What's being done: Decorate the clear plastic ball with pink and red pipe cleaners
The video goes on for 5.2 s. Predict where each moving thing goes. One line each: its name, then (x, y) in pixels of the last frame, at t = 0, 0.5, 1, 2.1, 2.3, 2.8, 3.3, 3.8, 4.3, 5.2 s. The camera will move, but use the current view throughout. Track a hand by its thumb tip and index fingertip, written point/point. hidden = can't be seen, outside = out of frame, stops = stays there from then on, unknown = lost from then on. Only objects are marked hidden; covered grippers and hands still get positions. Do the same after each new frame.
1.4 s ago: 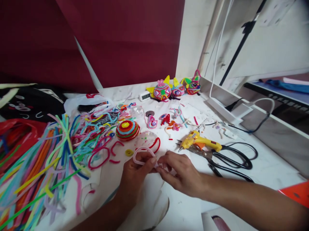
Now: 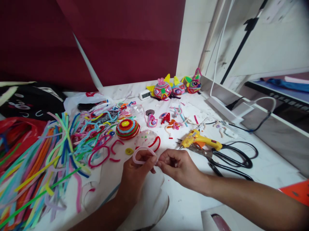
light pink pipe cleaner loop: (144, 155) (148, 151) (154, 142) (167, 126) (170, 121) (169, 128) (172, 131) (167, 134) (161, 139) (161, 139)
left hand: (157, 157)/(154, 157) (157, 158)/(152, 149) (167, 148)/(160, 142) (167, 144)/(159, 138) (157, 156)/(156, 157) (150, 181)/(154, 182) (153, 190)/(159, 192) (150, 183)/(157, 183) (139, 149)/(139, 144) (151, 138)/(152, 144)
right hand: (156, 163)/(161, 170) (160, 158)/(157, 158) (167, 151)/(164, 148) (175, 137)/(174, 141) (178, 133)/(178, 139) (173, 135)/(175, 140) (173, 138)/(174, 142) (171, 141)/(173, 145) (168, 144)/(171, 149) (168, 144)/(171, 148)

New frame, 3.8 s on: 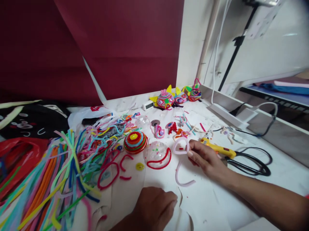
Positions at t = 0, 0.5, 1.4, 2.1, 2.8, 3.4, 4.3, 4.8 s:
light pink pipe cleaner loop: (181, 145) (176, 151) (177, 151) (175, 151) (175, 152) (173, 155) stops
left hand: (172, 202)/(179, 202) (161, 165)/(158, 158) (170, 152)/(171, 158) (170, 155)/(170, 159) (170, 155)/(169, 160) (180, 160)/(175, 156) (179, 159)/(177, 171) (178, 159)/(177, 170)
right hand: (188, 152)/(189, 157) (185, 156)/(188, 161) (184, 155)/(186, 160) (183, 156)/(186, 160) (183, 156)/(185, 159) (182, 161)/(185, 164) stops

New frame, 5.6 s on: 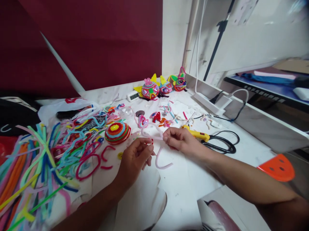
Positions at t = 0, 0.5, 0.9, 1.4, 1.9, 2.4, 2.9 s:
light pink pipe cleaner loop: (153, 133) (163, 124) (189, 139) (200, 151) (195, 159) (191, 159) (182, 164)
short light pink pipe cleaner piece: (158, 166) (162, 152) (154, 161) (154, 161) (147, 152) stops
left hand: (153, 145)/(152, 146) (168, 185)/(175, 173) (178, 203)/(185, 180) (171, 188)/(171, 161) (158, 176)/(164, 164) (155, 179)/(159, 173) (165, 177)/(169, 175)
right hand: (162, 140)/(165, 142) (175, 133)/(177, 138) (201, 151)/(201, 156) (212, 163)/(211, 169) (207, 170)/(207, 176) (204, 170)/(204, 176) (196, 174)/(198, 183)

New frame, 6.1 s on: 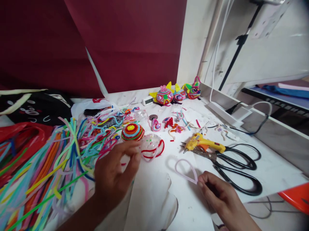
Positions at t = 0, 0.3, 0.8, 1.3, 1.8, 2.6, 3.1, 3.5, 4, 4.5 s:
light pink pipe cleaner loop: (186, 171) (183, 158) (152, 146) (147, 145) (145, 145) (188, 129) (225, 109) stops
left hand: (136, 159)/(138, 147) (148, 154)/(144, 138) (149, 156)/(143, 137) (150, 157)/(142, 137) (146, 153)/(138, 134) (145, 135)/(147, 125) (190, 90)/(191, 85) (198, 90)/(197, 86) (196, 95)/(193, 86) (196, 92)/(195, 83)
right hand: (198, 180)/(201, 193) (197, 171)/(199, 180) (165, 147)/(168, 152) (156, 144)/(156, 148) (155, 145)/(153, 146) (204, 138)/(204, 141) (238, 117)/(235, 121) (241, 119)/(239, 121) stops

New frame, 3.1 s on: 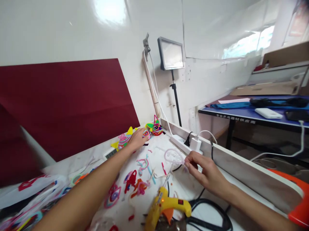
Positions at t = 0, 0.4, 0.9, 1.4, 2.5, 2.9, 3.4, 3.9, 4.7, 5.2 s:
light pink pipe cleaner loop: (174, 157) (177, 157) (177, 157) (177, 158) (176, 159) (177, 159) (175, 162) (138, 202) outside outside
left hand: (147, 136)/(147, 130) (160, 129)/(158, 125) (161, 133)/(156, 125) (158, 131)/(155, 124) (159, 134)/(156, 124) (152, 134)/(152, 125) (114, 169)/(115, 165) outside outside outside
right hand: (187, 163)/(187, 168) (192, 165)/(190, 168) (192, 164)/(191, 168) (191, 164)/(190, 169) (190, 165)/(189, 169) (190, 166)/(189, 170) (187, 168)/(189, 174) (147, 223)/(162, 226) outside outside

